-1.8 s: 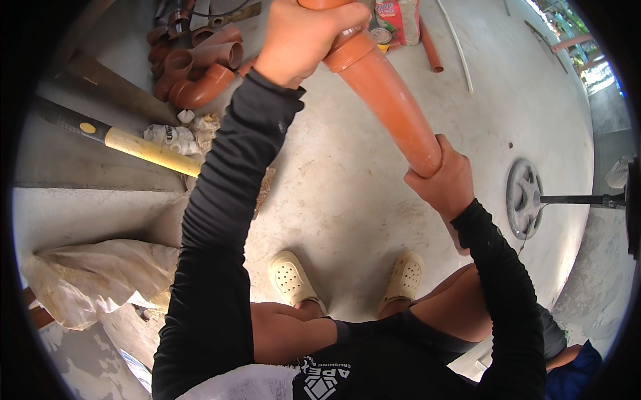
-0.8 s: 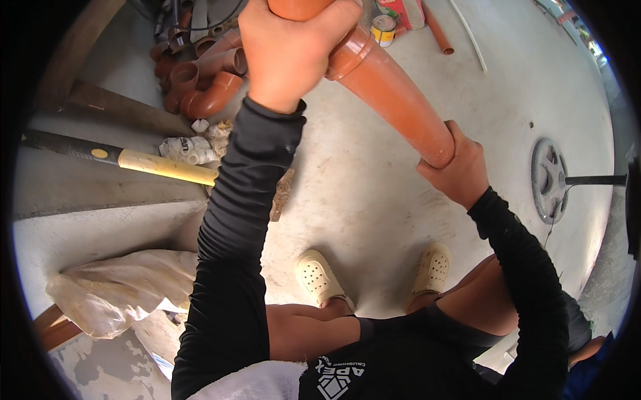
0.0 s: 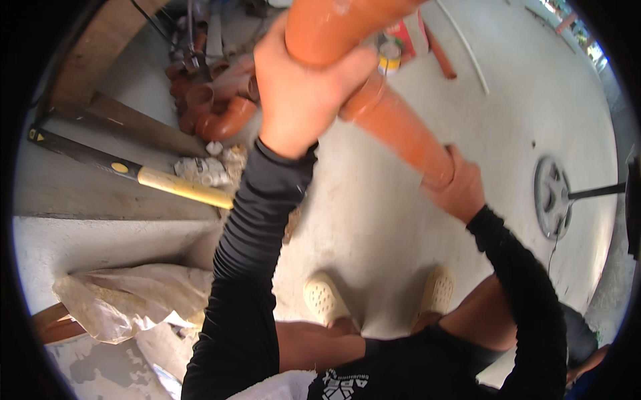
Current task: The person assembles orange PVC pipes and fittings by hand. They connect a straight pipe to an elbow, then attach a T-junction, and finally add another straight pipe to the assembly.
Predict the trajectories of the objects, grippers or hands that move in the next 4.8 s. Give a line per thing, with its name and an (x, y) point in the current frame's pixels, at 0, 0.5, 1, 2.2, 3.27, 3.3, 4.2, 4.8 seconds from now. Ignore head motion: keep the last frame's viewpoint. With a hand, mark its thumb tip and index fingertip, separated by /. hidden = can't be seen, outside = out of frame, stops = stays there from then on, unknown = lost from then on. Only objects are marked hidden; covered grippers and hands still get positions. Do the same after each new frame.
straight orange PVC pipe: (421, 152) (416, 154) (402, 166) (409, 156) (403, 159) (403, 159) (403, 159) (405, 183)
orange PVC elbow fitting: (319, 52) (296, 34) (284, 38) (304, 33) (291, 48) (293, 47) (279, 30) (287, 62)
orange PVC T-junction fitting: (366, 10) hidden hidden outside hidden hidden hidden (380, 7)
left hand: (366, 52)/(348, 22) (372, 57)/(333, 1) (335, 44)/(311, 18) (348, 54)/(334, 26) (336, 50)/(312, 22) (336, 51)/(314, 23) (327, 35)/(313, 7) (317, 73)/(294, 51)
right hand: (425, 183)/(437, 154) (417, 179)/(430, 150) (406, 194)/(420, 167) (416, 187)/(426, 158) (412, 189)/(423, 157) (412, 189)/(424, 157) (415, 195)/(421, 165) (405, 198)/(414, 179)

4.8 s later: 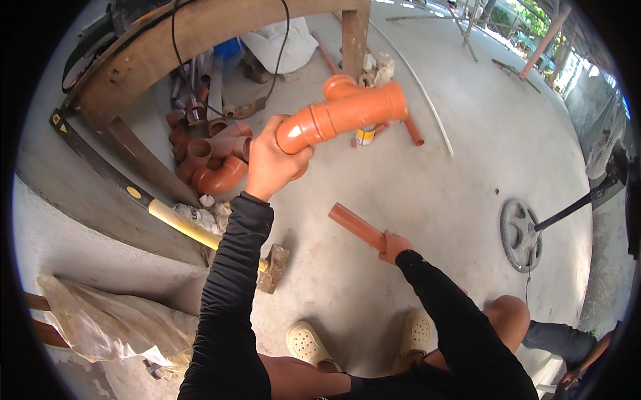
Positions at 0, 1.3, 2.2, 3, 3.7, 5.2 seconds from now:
straight orange PVC pipe: (379, 240) (325, 229) (374, 253) stops
orange PVC elbow fitting: (294, 135) hidden (317, 267) (343, 234) (389, 246) (395, 251)
orange PVC T-junction fitting: (361, 106) (348, 290) (348, 290) (337, 283) (359, 296) (369, 302)
left hand: (312, 144)/(296, 125) (369, 232)/(375, 208) (334, 197)/(344, 195) (352, 275)/(353, 267) (377, 298)/(377, 291) (393, 297)/(391, 282)
right hand: (378, 254)/(386, 236) (377, 209)/(365, 200) (379, 248)/(385, 250) (349, 262)/(355, 258) (407, 264)/(405, 234) (411, 265)/(411, 242)

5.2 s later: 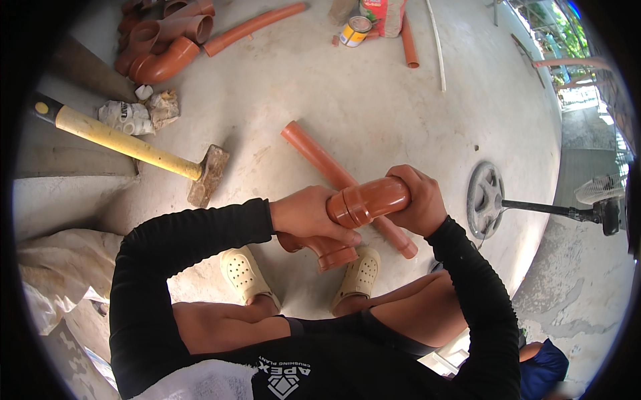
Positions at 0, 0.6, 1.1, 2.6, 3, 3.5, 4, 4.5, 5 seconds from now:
orange PVC elbow fitting: (381, 195) (378, 198) (384, 197) (362, 209) (360, 213) (360, 203) (346, 208) (346, 210) (348, 201)
orange PVC T-junction fitting: (322, 243) (320, 243) (318, 225) (305, 250) (302, 260) (303, 247) (335, 260) (335, 261) (321, 245)
left hand: (355, 243)/(352, 219) (354, 230)/(350, 227) (332, 235)/(341, 207) (339, 250)/(332, 233) (332, 255)/(327, 244) (335, 241)/(330, 227) (362, 222)/(371, 241) (357, 228)/(362, 243) (352, 226)/(347, 234)
right hand: (381, 203)/(390, 177) (378, 212)/(386, 190) (381, 197)/(393, 168) (365, 220)/(370, 185) (371, 234)/(363, 203) (361, 217)/(370, 193) (369, 205)/(373, 191) (367, 211)/(368, 197) (363, 205)/(366, 186)

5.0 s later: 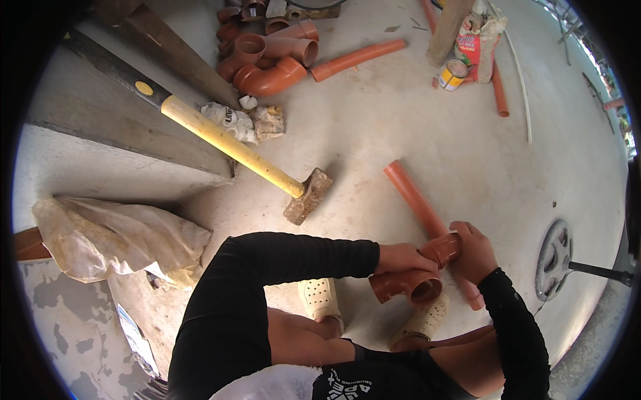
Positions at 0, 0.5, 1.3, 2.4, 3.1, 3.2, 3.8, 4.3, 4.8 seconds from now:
orange PVC elbow fitting: (445, 247) (448, 241) (457, 239) (453, 244) (454, 244) (454, 241) (506, 211) (504, 212) (485, 213)
orange PVC T-junction fitting: (406, 283) (414, 279) (418, 279) (409, 292) (408, 291) (403, 284) (392, 275) (388, 230) (400, 238)
left hand: (438, 270)/(430, 276) (447, 264)/(440, 271) (457, 260)/(452, 270) (446, 278)/(438, 280) (449, 278)/(440, 282) (447, 272)/(438, 276) (420, 266)/(412, 261) (413, 237)/(397, 208) (427, 244)/(414, 210)
right hand: (449, 252)/(456, 234) (454, 244)/(463, 232) (461, 239)/(466, 228) (454, 247)/(461, 230) (454, 246)/(460, 229) (458, 245)/(463, 228) (498, 223)/(513, 206) (497, 227)/(499, 203) (495, 225)/(489, 203)

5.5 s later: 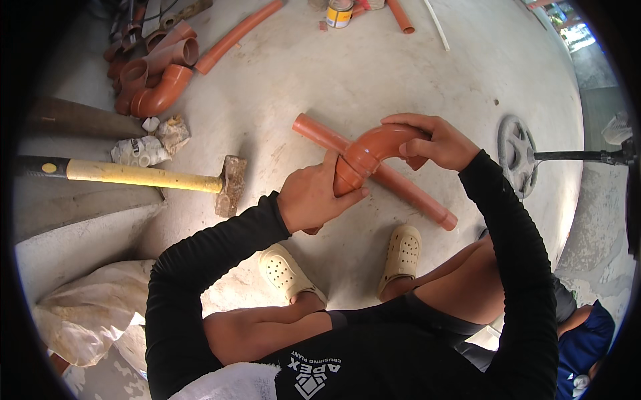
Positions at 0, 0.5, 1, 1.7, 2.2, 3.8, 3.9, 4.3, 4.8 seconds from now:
orange PVC elbow fitting: (386, 141) (379, 150) (409, 121) (382, 109) (375, 144) (369, 232) (369, 231) (351, 216) (360, 243)
orange PVC T-junction fitting: (335, 190) (326, 197) (349, 183) (337, 190) (378, 274) (371, 331) (371, 328) (358, 305) (369, 312)
left hand: (365, 193)/(336, 169) (360, 199)/(328, 173) (310, 134)/(332, 162) (327, 147)/(356, 166) (340, 214)/(369, 215) (362, 284)/(375, 286) (360, 281)/(374, 284) (338, 262)/(357, 263) (348, 272)/(365, 274)
right hand: (404, 145)/(386, 126) (395, 159)/(377, 138) (428, 132)/(410, 106) (418, 91)/(396, 92) (401, 73)/(389, 97) (381, 180)/(384, 195) (381, 179)/(384, 194) (357, 175)/(365, 190) (347, 223)/(379, 224)

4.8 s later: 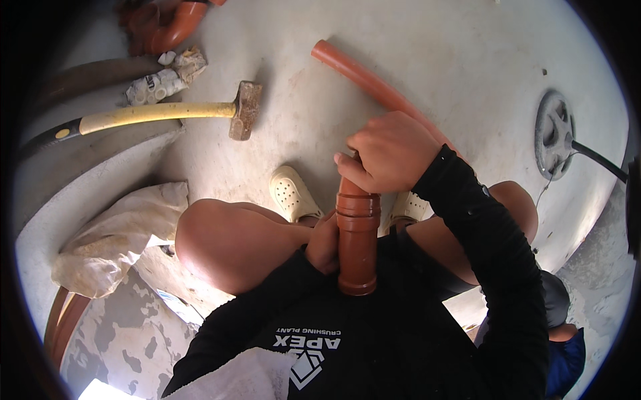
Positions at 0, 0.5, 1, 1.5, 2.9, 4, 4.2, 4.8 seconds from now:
orange PVC elbow fitting: (361, 180) (357, 188) (393, 5) (402, 14) (320, 46) (306, 75) (307, 80) (314, 72)
orange PVC T-junction fitting: (357, 252) (352, 257) (323, 119) (368, 87) (323, 108) (290, 97) (296, 106) (300, 102)
left hand: (347, 206)/(364, 211) (347, 212)/(364, 219) (262, 85)/(270, 71) (361, 110)/(354, 58) (311, 120)/(312, 91) (294, 110)/(280, 83) (300, 120)/(291, 95) (301, 115)/(295, 90)
right hand: (345, 159)/(381, 164) (344, 163)/(375, 164) (435, 19)/(409, 12) (403, 69)/(429, 19) (317, 100)/(326, 73) (303, 110)/(313, 74) (307, 110)/(317, 77) (314, 116)/(326, 87)

